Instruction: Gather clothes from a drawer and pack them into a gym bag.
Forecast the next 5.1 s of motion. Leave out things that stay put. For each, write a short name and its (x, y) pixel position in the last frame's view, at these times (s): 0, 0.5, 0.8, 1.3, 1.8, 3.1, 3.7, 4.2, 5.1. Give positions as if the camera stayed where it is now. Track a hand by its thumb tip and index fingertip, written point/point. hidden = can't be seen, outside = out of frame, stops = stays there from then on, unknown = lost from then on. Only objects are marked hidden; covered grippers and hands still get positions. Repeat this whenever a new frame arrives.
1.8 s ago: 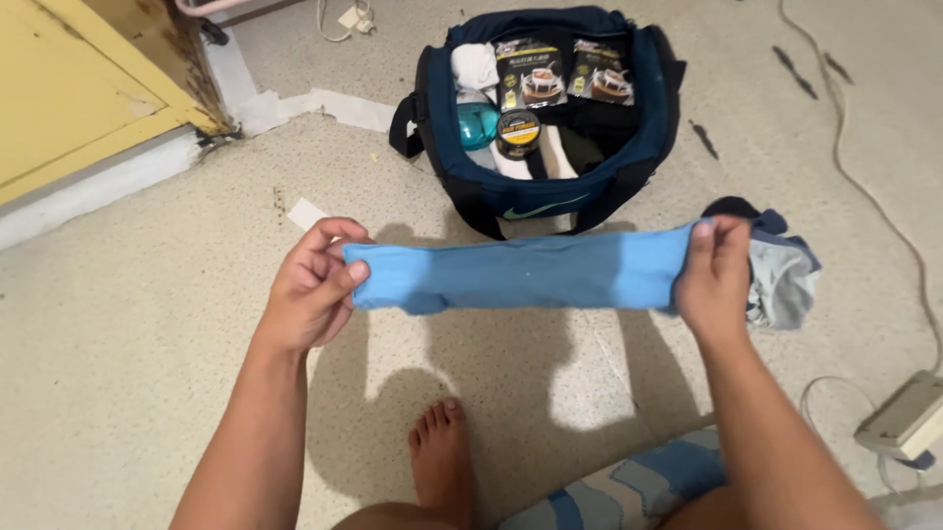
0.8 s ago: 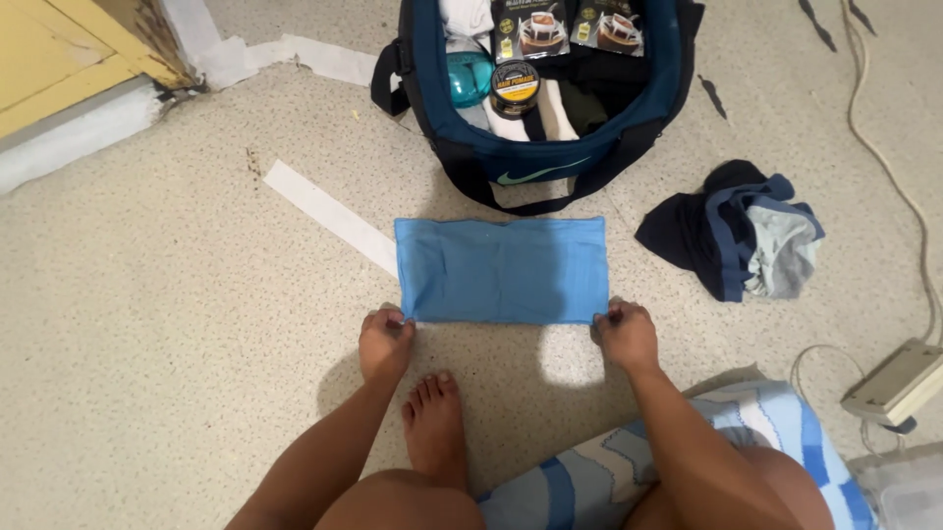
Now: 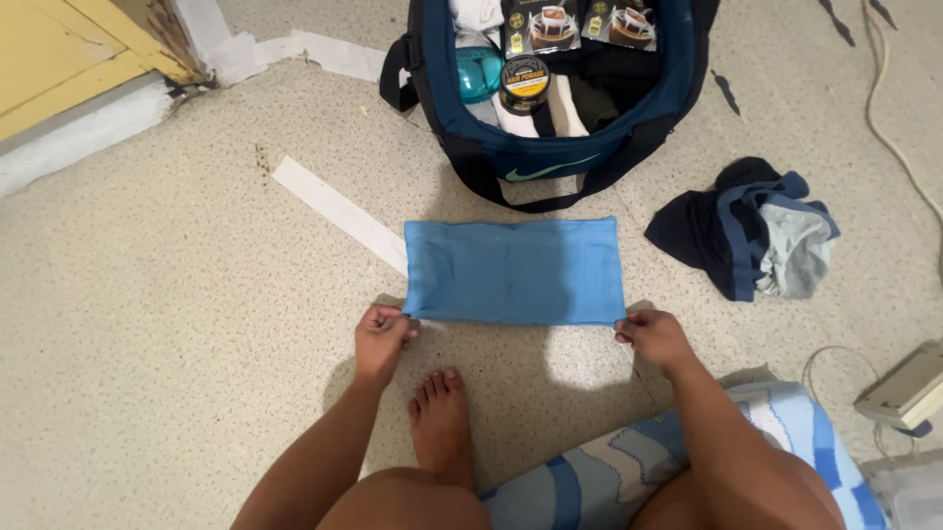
light blue cloth: (513, 272) (513, 284) (511, 286) (511, 286) (508, 283) (456, 285) stops
left hand: (406, 319)/(402, 315) (407, 330)/(404, 326) (455, 310)/(434, 269) (457, 321)/(439, 263) (499, 332)/(506, 300) (416, 255)/(417, 251) (418, 271)/(396, 233) (395, 322)/(410, 305) (440, 318)/(426, 284)
right hand: (617, 323)/(617, 327) (631, 329)/(637, 326) (533, 307)/(543, 272) (591, 279)/(615, 243) (598, 307)/(622, 295) (466, 357)/(463, 339) (470, 361)/(462, 323) (493, 348)/(488, 338) (480, 344)/(472, 312)

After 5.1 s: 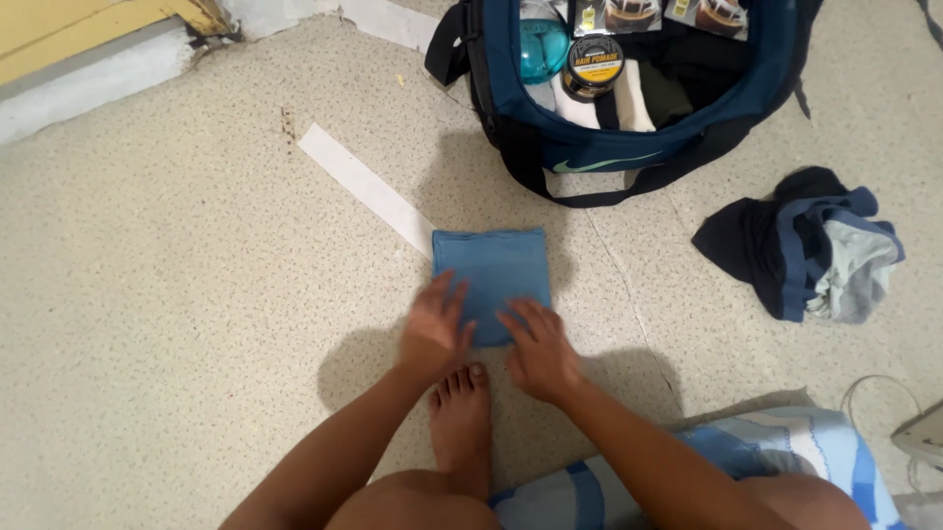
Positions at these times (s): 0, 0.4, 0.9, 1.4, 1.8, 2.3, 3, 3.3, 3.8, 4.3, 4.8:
light blue cloth: (491, 283) (491, 283) (496, 280) (501, 290) (524, 307) (555, 306) (557, 299) (555, 305) (559, 296) (564, 279) (549, 284)
left hand: (471, 319)/(459, 281) (487, 324)/(465, 262) (470, 291)/(458, 248) (452, 295)/(436, 282) (488, 318)/(456, 287) (502, 297)/(516, 282) (484, 273)/(501, 250) (465, 252)/(512, 277) (512, 304)/(530, 286) (525, 297)/(545, 271) (513, 297)/(540, 284)
right hand: (512, 349)/(505, 315) (519, 297)/(542, 249) (533, 263)/(561, 218) (545, 282)/(554, 267) (553, 295)/(544, 281) (606, 288)/(579, 263) (629, 275)/(631, 286) (640, 302)/(630, 302) (651, 299)/(643, 301) (622, 270)/(600, 251) (593, 283)/(555, 267)

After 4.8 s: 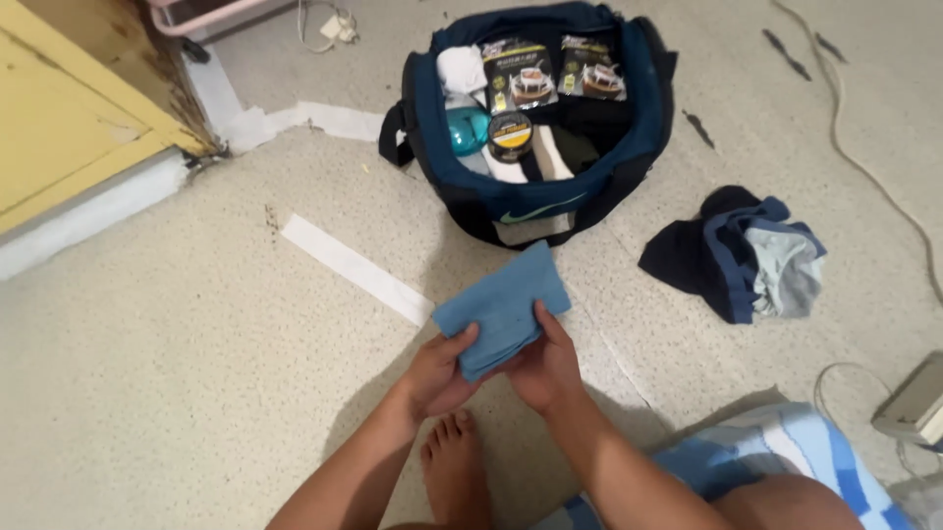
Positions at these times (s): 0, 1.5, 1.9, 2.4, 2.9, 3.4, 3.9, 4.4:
light blue cloth: (501, 309) (529, 331) (516, 309) (523, 251) (564, 130) (558, 129) (548, 136) (533, 134)
left hand: (470, 324)/(497, 312) (471, 317)/(506, 318) (497, 310)/(475, 258) (526, 291)/(521, 245) (549, 157)/(561, 131) (525, 189)/(522, 186) (519, 192)/(518, 192) (518, 191)/(515, 182)
right hand: (542, 304)/(510, 297) (542, 301)/(550, 307) (542, 295)/(546, 307) (554, 271)/(549, 217) (599, 146)/(587, 134) (539, 165)/(532, 131) (532, 167)/(539, 129) (548, 138)/(539, 113)

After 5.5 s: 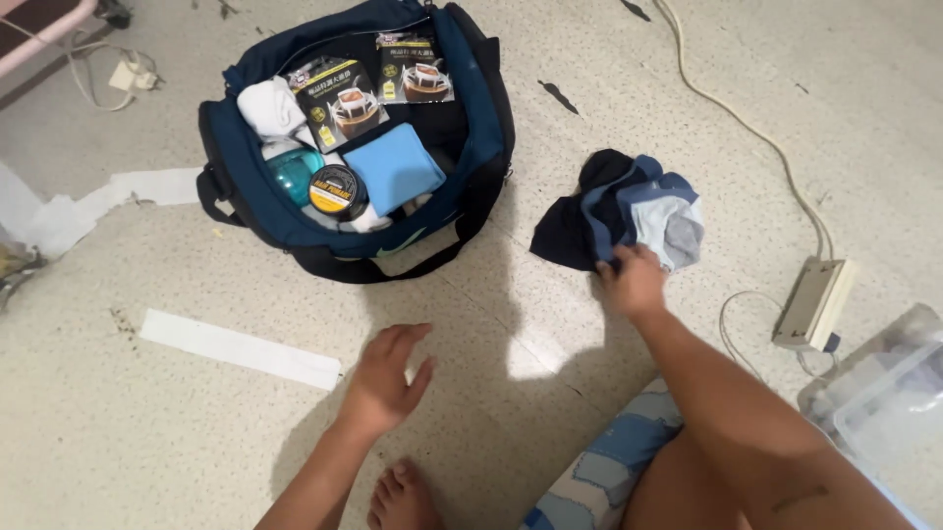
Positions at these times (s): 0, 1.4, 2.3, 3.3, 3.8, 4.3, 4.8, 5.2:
black underwear with navy waistband: (586, 218) (457, 361) (412, 317) (420, 338) (441, 385) (426, 401) (403, 343) (397, 314)
left hand: (429, 361)/(424, 325) (343, 454)/(347, 450) (50, 491)/(25, 456) (371, 376)/(391, 348) (418, 435)/(400, 363) (352, 433)/(358, 397) (300, 395)/(309, 370) (280, 343)/(288, 321)
right hand: (601, 266)/(614, 252) (574, 355)/(569, 356) (707, 274)/(718, 308) (458, 374)/(430, 353) (419, 419)/(415, 405) (455, 443)/(443, 413) (444, 398)/(452, 371) (460, 299)/(478, 279)

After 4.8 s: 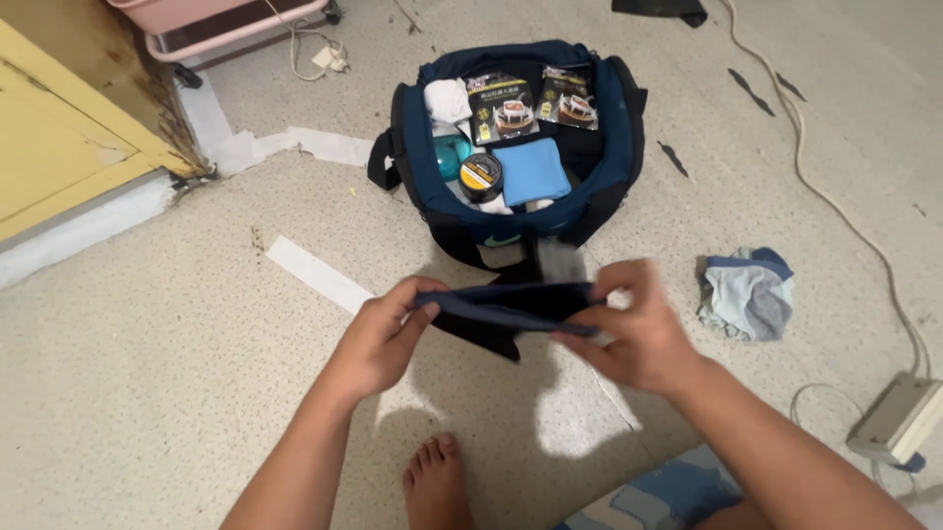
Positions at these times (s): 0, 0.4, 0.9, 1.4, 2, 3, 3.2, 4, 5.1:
black underwear with navy waistband: (504, 311) (500, 288) (507, 321) (516, 392) (514, 360) (520, 348) (516, 351) (520, 344) (489, 329)
left hand: (435, 309)/(445, 294) (433, 263)/(441, 251) (450, 395)/(466, 385) (460, 465)/(472, 453) (471, 332)/(464, 316) (511, 420)/(493, 347) (512, 419)/(491, 348) (489, 376)/(491, 357) (473, 325)/(481, 317)
right hand: (555, 343)/(568, 322) (579, 276)/(598, 265) (588, 393)/(577, 373) (574, 466)/(570, 451) (559, 345)/(571, 336) (540, 377)/(555, 333) (543, 382)/(557, 333) (549, 377)/(559, 330) (513, 333)/(506, 308)

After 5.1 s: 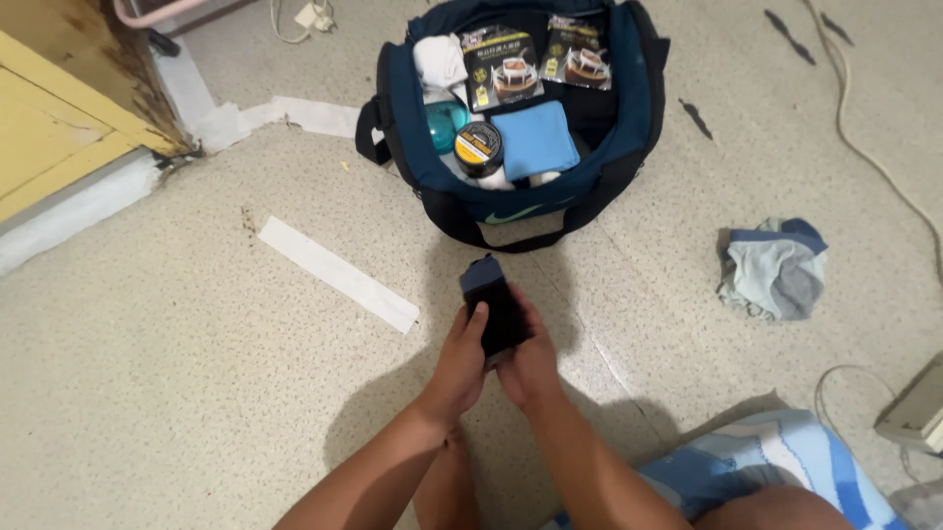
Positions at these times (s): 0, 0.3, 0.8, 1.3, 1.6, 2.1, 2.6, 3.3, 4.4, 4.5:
black underwear with navy waistband: (495, 309) (504, 325) (497, 314) (489, 310) (497, 297) (560, 131) (546, 111) (559, 111) stops
light grey underwear with blue waistband: (774, 269) (774, 269) (774, 269) (774, 269) (774, 269) (774, 269) (774, 269) (775, 267) (520, 421) (509, 431)
left hand: (478, 306)/(487, 296) (498, 329)/(487, 283) (452, 274)/(468, 286) (459, 292)/(459, 295) (476, 281)/(494, 280) (537, 132)/(553, 109) (540, 105)/(541, 87) (532, 329)/(536, 286) (573, 380)/(569, 376) (544, 403)/(545, 393)
right hand: (521, 313)/(514, 285) (507, 370)/(496, 313) (540, 290)/(498, 285) (524, 269)/(481, 276) (528, 257)/(508, 253) (588, 123)/(616, 97) (568, 121)/(563, 69) (757, 288)/(833, 241) (608, 433)/(611, 395) (613, 459)/(608, 403)

